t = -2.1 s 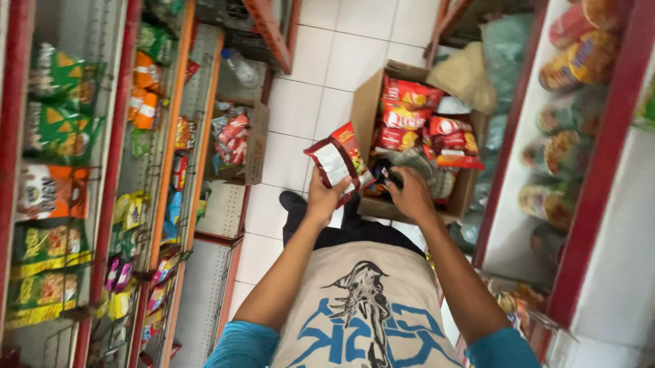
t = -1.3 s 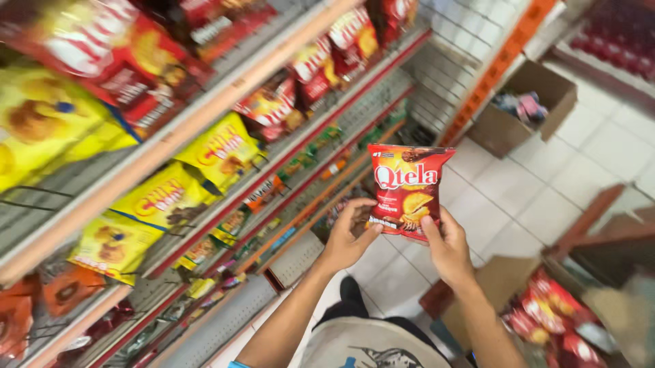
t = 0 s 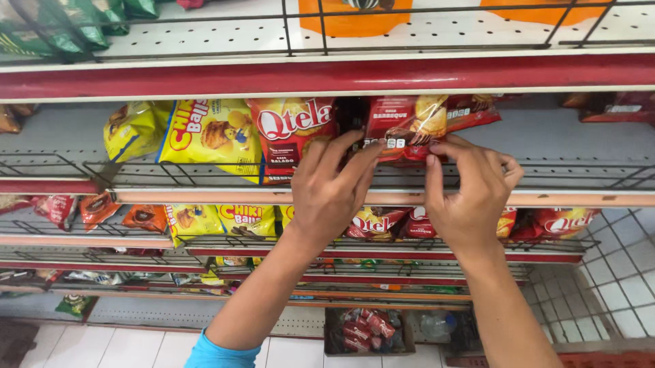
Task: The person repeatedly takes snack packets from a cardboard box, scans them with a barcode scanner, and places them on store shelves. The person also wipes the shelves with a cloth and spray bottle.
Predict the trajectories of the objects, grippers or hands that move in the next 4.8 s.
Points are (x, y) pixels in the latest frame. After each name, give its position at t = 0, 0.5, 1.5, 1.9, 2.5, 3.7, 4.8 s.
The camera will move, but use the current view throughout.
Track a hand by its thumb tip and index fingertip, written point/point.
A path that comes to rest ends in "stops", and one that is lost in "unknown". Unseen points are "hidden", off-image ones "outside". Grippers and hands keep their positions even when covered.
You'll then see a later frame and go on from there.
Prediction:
red Qtela snack packet: (407, 125) (397, 134) hidden hidden hidden hidden hidden
left hand: (374, 160)/(378, 144) (378, 182)/(375, 142) outside outside outside outside outside
right hand: (431, 156)/(438, 151) (416, 173)/(434, 152) outside outside outside outside outside

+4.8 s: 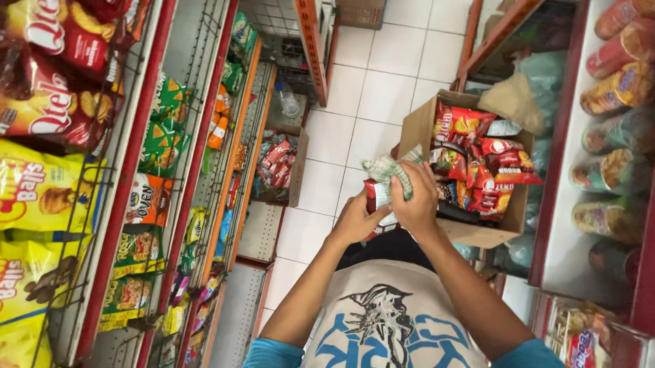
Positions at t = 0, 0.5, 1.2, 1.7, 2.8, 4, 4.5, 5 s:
red Qtela snack packet: (378, 196) (358, 192) (370, 170) (383, 183) (396, 184) (377, 209) (356, 226) (333, 180)
black barcode scanner: (457, 214) hidden hidden hidden (445, 194) (404, 174) (377, 179) (355, 210)
green checked cloth: (394, 172) (397, 191) (415, 187) (464, 179) (453, 177) stops
left hand: (385, 211)/(380, 197) (357, 198)/(352, 182) (352, 177)/(368, 171) (370, 178)/(380, 177) (405, 199)/(381, 166) (372, 196)/(367, 172) (360, 205)/(356, 207) (309, 187)/(314, 183)
right hand: (394, 177)/(398, 162) (398, 199)/(401, 181) (429, 187)/(429, 173) (467, 177)/(485, 164) (443, 204)/(448, 207) (386, 196)/(389, 185) (369, 203)/(368, 197) (348, 226)/(357, 225)

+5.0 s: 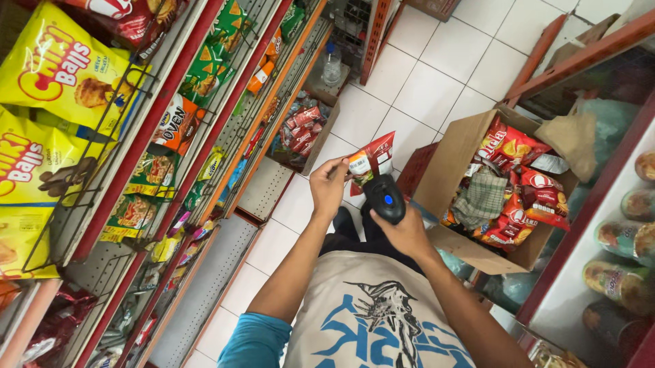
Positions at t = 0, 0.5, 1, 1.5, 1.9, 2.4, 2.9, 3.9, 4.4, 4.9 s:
red Qtela snack packet: (369, 160) (384, 158) (365, 141) (332, 99) outside outside outside outside outside hidden
black barcode scanner: (385, 198) (393, 200) (407, 172) (396, 89) outside outside outside outside outside outside
left hand: (345, 161)/(350, 158) (359, 158)/(364, 155) (342, 154)/(344, 148) (324, 166)/(322, 149) (263, 19)/outside outside outside outside outside outside
right hand: (374, 213)/(381, 214) (380, 214)/(388, 213) (391, 182)/(390, 185) (375, 117)/(380, 97) outside outside outside outside outside outside

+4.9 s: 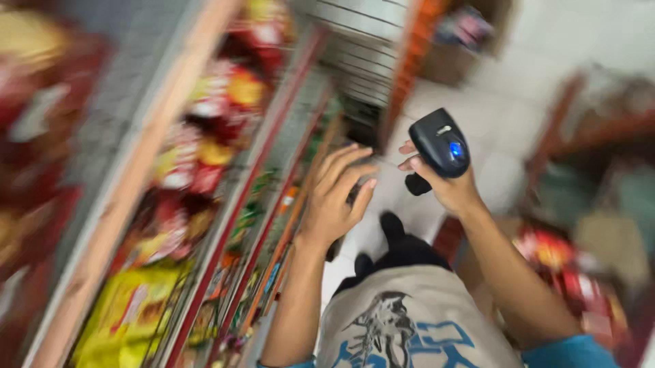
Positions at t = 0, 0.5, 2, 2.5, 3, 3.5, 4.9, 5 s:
red Qtela snack packet: (592, 305) (592, 305) outside outside outside outside (472, 261) (472, 261)
black barcode scanner: (440, 145) (525, 331) outside outside outside outside (543, 296) (542, 301)
left hand: (373, 182)/(371, 170) (487, 314)/(490, 311) outside outside outside outside (507, 224)/(498, 238) (501, 226)/(495, 242)
right hand: (414, 159)/(413, 140) (512, 329)/(513, 324) outside outside outside outside (552, 320)/(573, 331) (548, 317)/(563, 321)

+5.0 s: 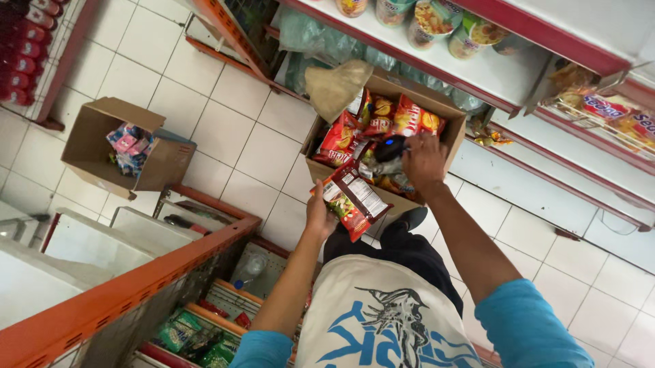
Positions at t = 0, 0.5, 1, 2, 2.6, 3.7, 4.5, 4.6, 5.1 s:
red Qtela snack packet: (353, 200) (356, 194) (335, 168) (367, 162) (392, 189) (248, 259) outside outside outside
green checked cloth: (387, 172) (385, 173) (393, 165) (448, 156) (424, 163) (335, 245) outside outside outside
left hand: (317, 183)/(333, 185) (322, 177)/(335, 181) (302, 171)/(309, 158) (318, 148)/(334, 140) (376, 156)/(382, 133) (296, 313)/(255, 312) outside outside outside
right hand: (402, 155)/(405, 146) (389, 176)/(390, 166) (413, 165)/(417, 162) (450, 155)/(452, 138) (442, 184)/(425, 171) (298, 229)/(287, 220) outside outside outside

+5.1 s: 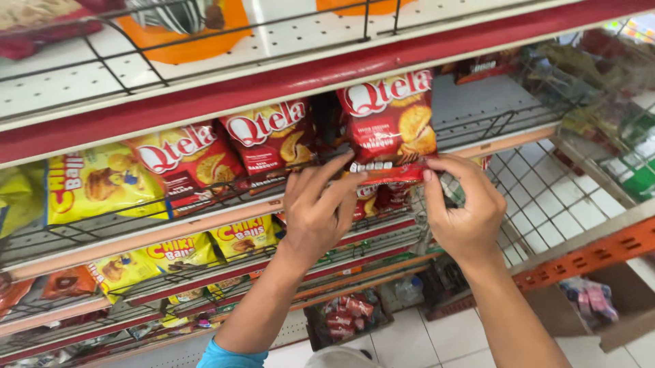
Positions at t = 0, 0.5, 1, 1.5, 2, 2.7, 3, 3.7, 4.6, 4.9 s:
red Qtela snack packet: (389, 123) (374, 109) (377, 112) hidden hidden hidden hidden hidden hidden hidden
green checked cloth: (448, 192) (414, 161) (410, 169) (520, 272) outside outside outside outside outside outside
left hand: (351, 185)/(360, 174) (365, 169)/(353, 137) (375, 173)/(364, 139) (490, 308)/(495, 259) outside outside outside outside outside outside
right hand: (430, 171)/(436, 161) (395, 151)/(401, 127) (391, 159)/(398, 126) (530, 251)/(549, 247) outside outside outside outside outside outside

